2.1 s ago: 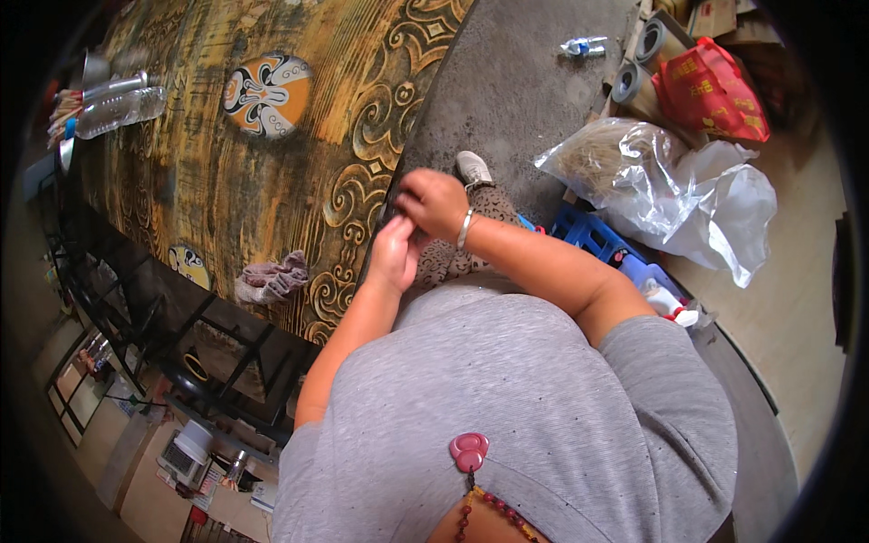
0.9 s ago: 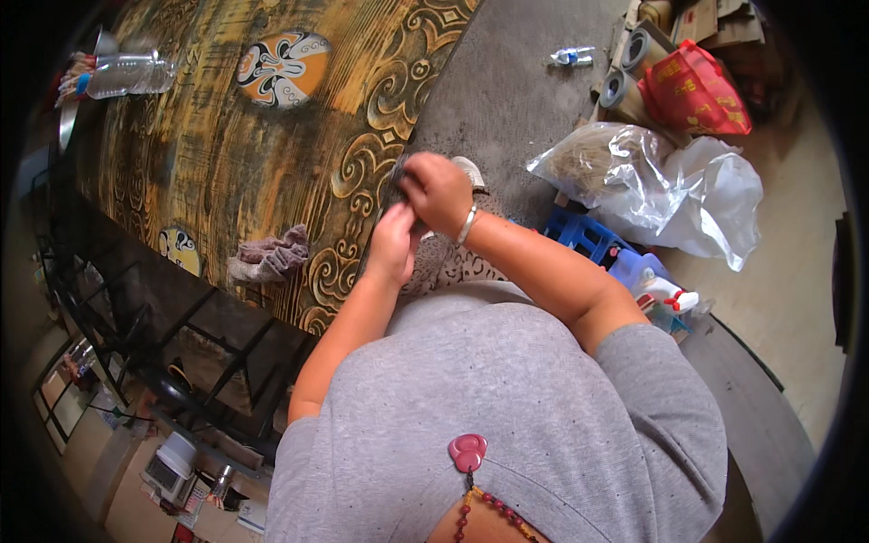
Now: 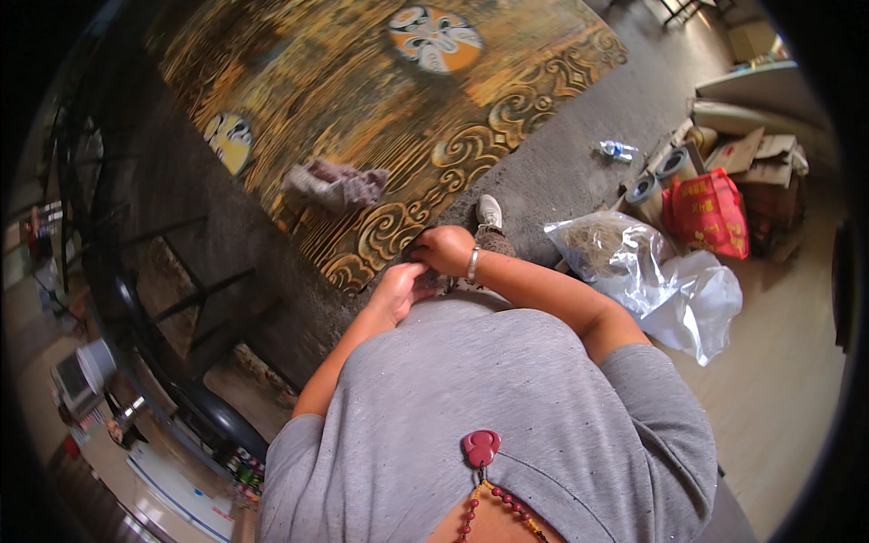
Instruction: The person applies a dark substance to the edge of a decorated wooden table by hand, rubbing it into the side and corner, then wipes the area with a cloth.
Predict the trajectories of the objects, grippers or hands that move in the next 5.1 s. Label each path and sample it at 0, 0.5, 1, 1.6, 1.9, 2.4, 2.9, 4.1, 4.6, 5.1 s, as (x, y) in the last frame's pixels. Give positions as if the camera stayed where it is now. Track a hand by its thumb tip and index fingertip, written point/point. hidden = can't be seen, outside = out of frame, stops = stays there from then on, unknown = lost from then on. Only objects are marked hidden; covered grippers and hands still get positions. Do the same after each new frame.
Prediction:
dark steel wool scrubber: (411, 254) (402, 280) (329, 293) (315, 271) (313, 266) (317, 258) (309, 250) (292, 216) (320, 248) (325, 263)
left hand: (423, 262)/(431, 263) (384, 286)/(397, 288) (337, 297)/(322, 287) (322, 266)/(307, 261) (323, 266)/(317, 247) (321, 251)/(322, 244) (317, 247)/(316, 234) (301, 216)/(301, 209) (331, 245)/(330, 238) (335, 261)/(331, 249)
right hand: (414, 258)/(417, 251) (398, 264)/(413, 261) (346, 299)/(336, 281) (364, 257)/(357, 249) (339, 273)/(316, 262) (322, 258)/(302, 248) (308, 244)/(298, 240) (296, 225)/(288, 219) (321, 256)/(312, 245) (335, 282)/(315, 260)

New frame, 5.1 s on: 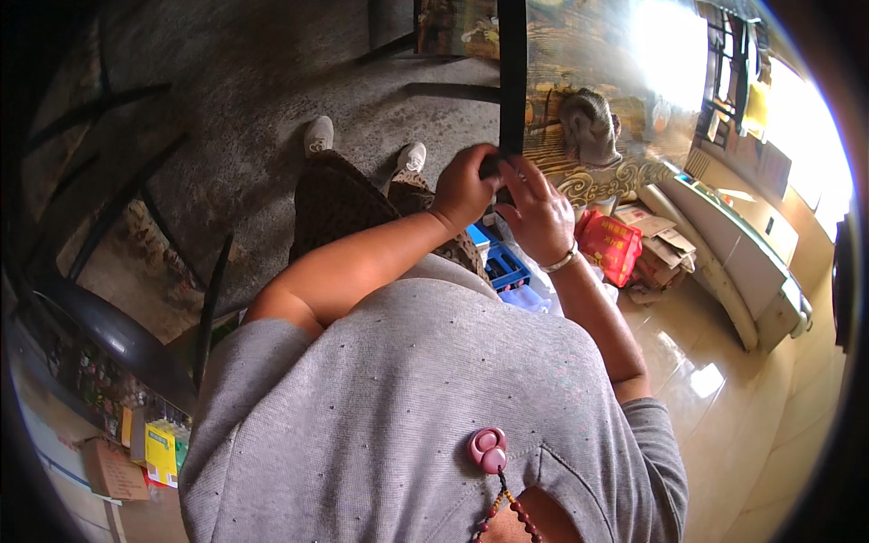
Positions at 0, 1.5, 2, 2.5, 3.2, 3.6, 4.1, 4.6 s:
dark steel wool scrubber: (492, 166) (489, 10) (483, 39) (489, 167) (489, 179) (490, 105) (489, 125) (488, 53)
left hand: (507, 172)/(498, 152) (510, 23)/(505, 3) (500, 53)/(492, 37) (502, 165)/(496, 157) (500, 177)/(492, 170) (508, 122)/(495, 105) (501, 124)/(492, 112) (503, 67)/(490, 44)
right hand: (509, 200)/(506, 164) (506, 18)/(497, 6) (500, 55)/(495, 36) (507, 172)/(502, 158) (508, 188)/(502, 176) (510, 121)/(502, 103) (508, 134)/(502, 118) (511, 63)/(499, 44)

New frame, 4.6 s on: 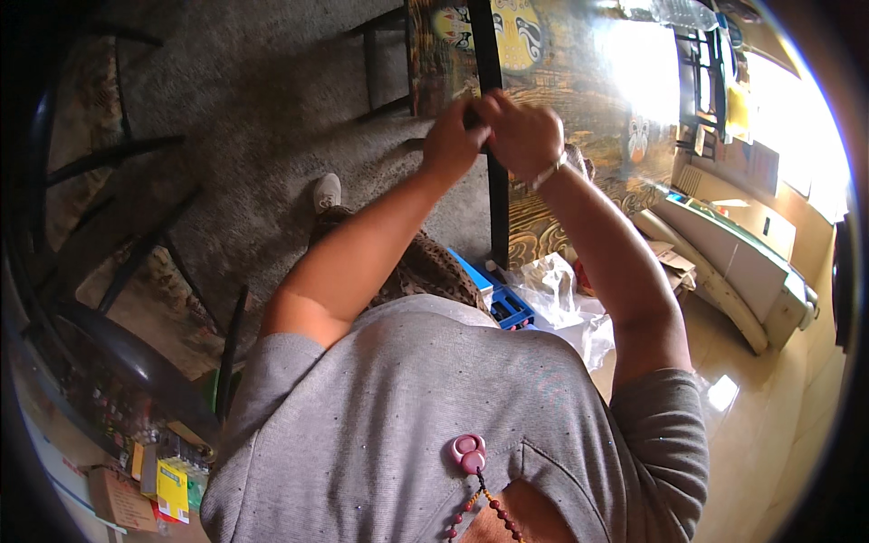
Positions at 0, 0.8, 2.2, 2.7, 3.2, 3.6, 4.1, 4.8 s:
dark steel wool scrubber: (474, 118) (467, 147) (466, 76) (467, 41) (468, 58) (473, 100) outside outside
left hand: (488, 129)/(475, 108) (484, 151)/(470, 128) (480, 93)/(471, 72) (482, 57)/(473, 37) (484, 61)/(471, 48) (484, 104)/(477, 82) outside outside
right hand: (494, 126)/(482, 110) (493, 153)/(484, 133) (488, 82)/(477, 73) (486, 44)/(477, 35) (485, 61)/(476, 48) (491, 99)/(483, 90) outside outside

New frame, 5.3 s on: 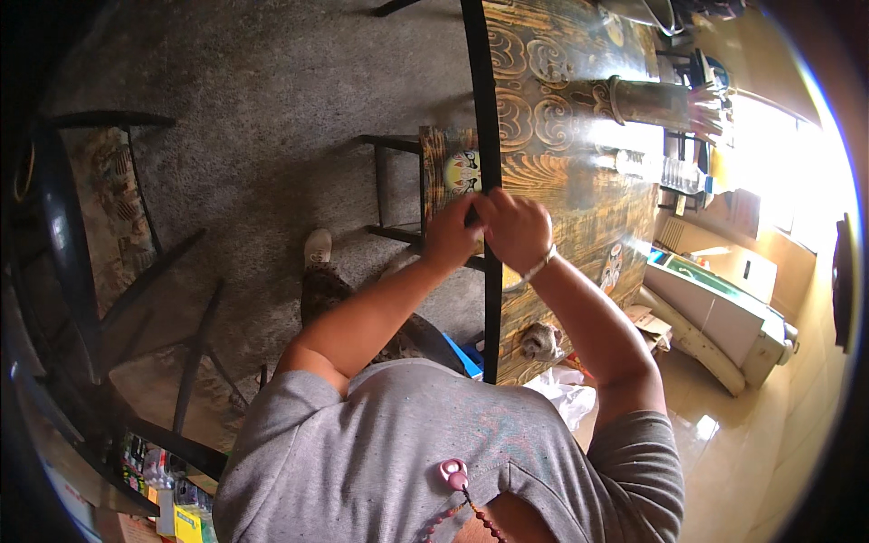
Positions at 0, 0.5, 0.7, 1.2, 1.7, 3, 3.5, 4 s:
dark steel wool scrubber: (474, 214) (467, 188) (484, 234) (469, 205) (471, 120) (473, 139) (473, 175) (474, 233)
left hand: (486, 218)/(481, 197) (477, 200)/(475, 177) (486, 237)/(484, 213) (483, 214)/(471, 192) (473, 133)/(463, 115) (486, 149)/(479, 129) (485, 181)/(479, 161) (478, 234)/(481, 214)
right hand: (488, 216)/(481, 203) (486, 201)/(478, 185) (492, 263)/(494, 236) (490, 207)/(491, 172) (496, 181)/(497, 174) (491, 148)/(489, 128) (490, 186)/(490, 166) (484, 256)/(508, 216)

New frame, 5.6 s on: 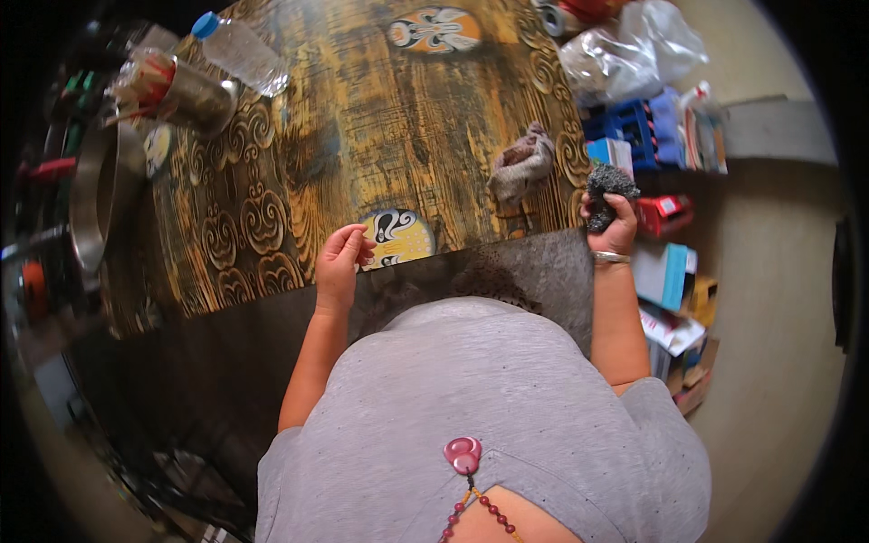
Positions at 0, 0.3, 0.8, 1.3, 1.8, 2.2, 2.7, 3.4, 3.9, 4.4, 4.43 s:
dark steel wool scrubber: (608, 191) (574, 255) (582, 256) (529, 197) (582, 221) (537, 232) (461, 249) (520, 230) (395, 258) (341, 260) (331, 264)
crumpled gray-pink cloth: (521, 167) (521, 167) (521, 167) (499, 170) (422, 199) (443, 187) (448, 191) (444, 191) (439, 210) stops
left hand: (355, 233)/(363, 227) (355, 235)/(362, 228) (512, 204)/(537, 171) (494, 174)/(492, 153) (410, 220)/(409, 196) (441, 214)/(445, 174) (435, 216)/(450, 190) (429, 212)/(449, 184) (363, 281)/(360, 272) (329, 273)/(341, 266) (320, 275)/(332, 268)
right hand: (604, 195)/(608, 168) (572, 246)/(581, 244) (580, 254)/(585, 250) (523, 217)/(540, 185) (569, 230)/(586, 216) (529, 230)/(539, 229) (425, 258)/(448, 251) (508, 227)/(516, 231) (386, 260)/(404, 256) (333, 268)/(355, 260) (326, 271)/(346, 263)

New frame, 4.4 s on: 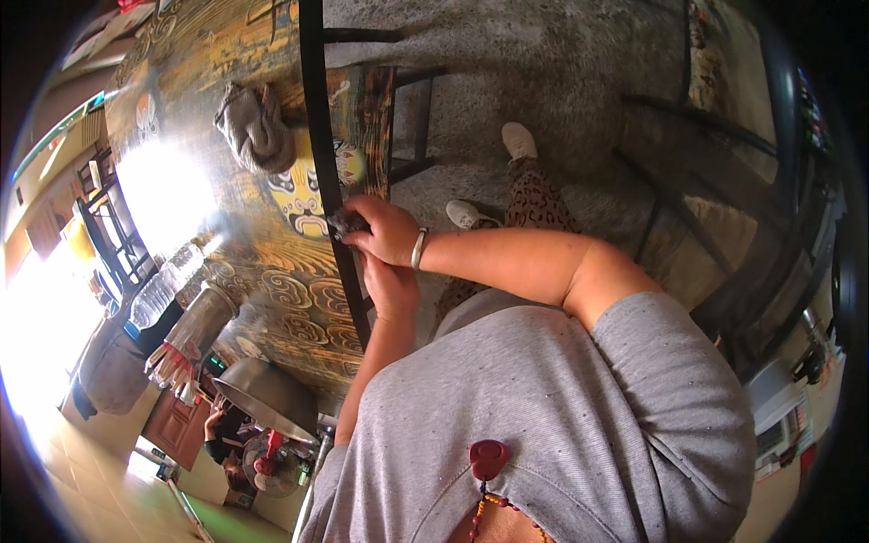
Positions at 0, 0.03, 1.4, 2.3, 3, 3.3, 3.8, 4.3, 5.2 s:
dark steel wool scrubber: (348, 224) (353, 235) (338, 195) (339, 223) (329, 212) (359, 276) (352, 272) (359, 278) (356, 293)
left hand: (362, 240)/(369, 219) (365, 249)/(372, 229) (331, 231)/(357, 206) (335, 257)/(360, 234) (330, 242)/(356, 223) (359, 288)/(371, 271) (353, 288)/(375, 265) (353, 297)/(374, 273) (354, 308)/(366, 287)
right hand: (346, 239)/(346, 210) (349, 247)/(349, 220) (334, 208)/(344, 189) (340, 232)/(346, 217) (323, 219)/(332, 207) (355, 283)/(355, 263) (350, 278)/(352, 261) (356, 287)/(361, 268) (358, 302)/(360, 284)

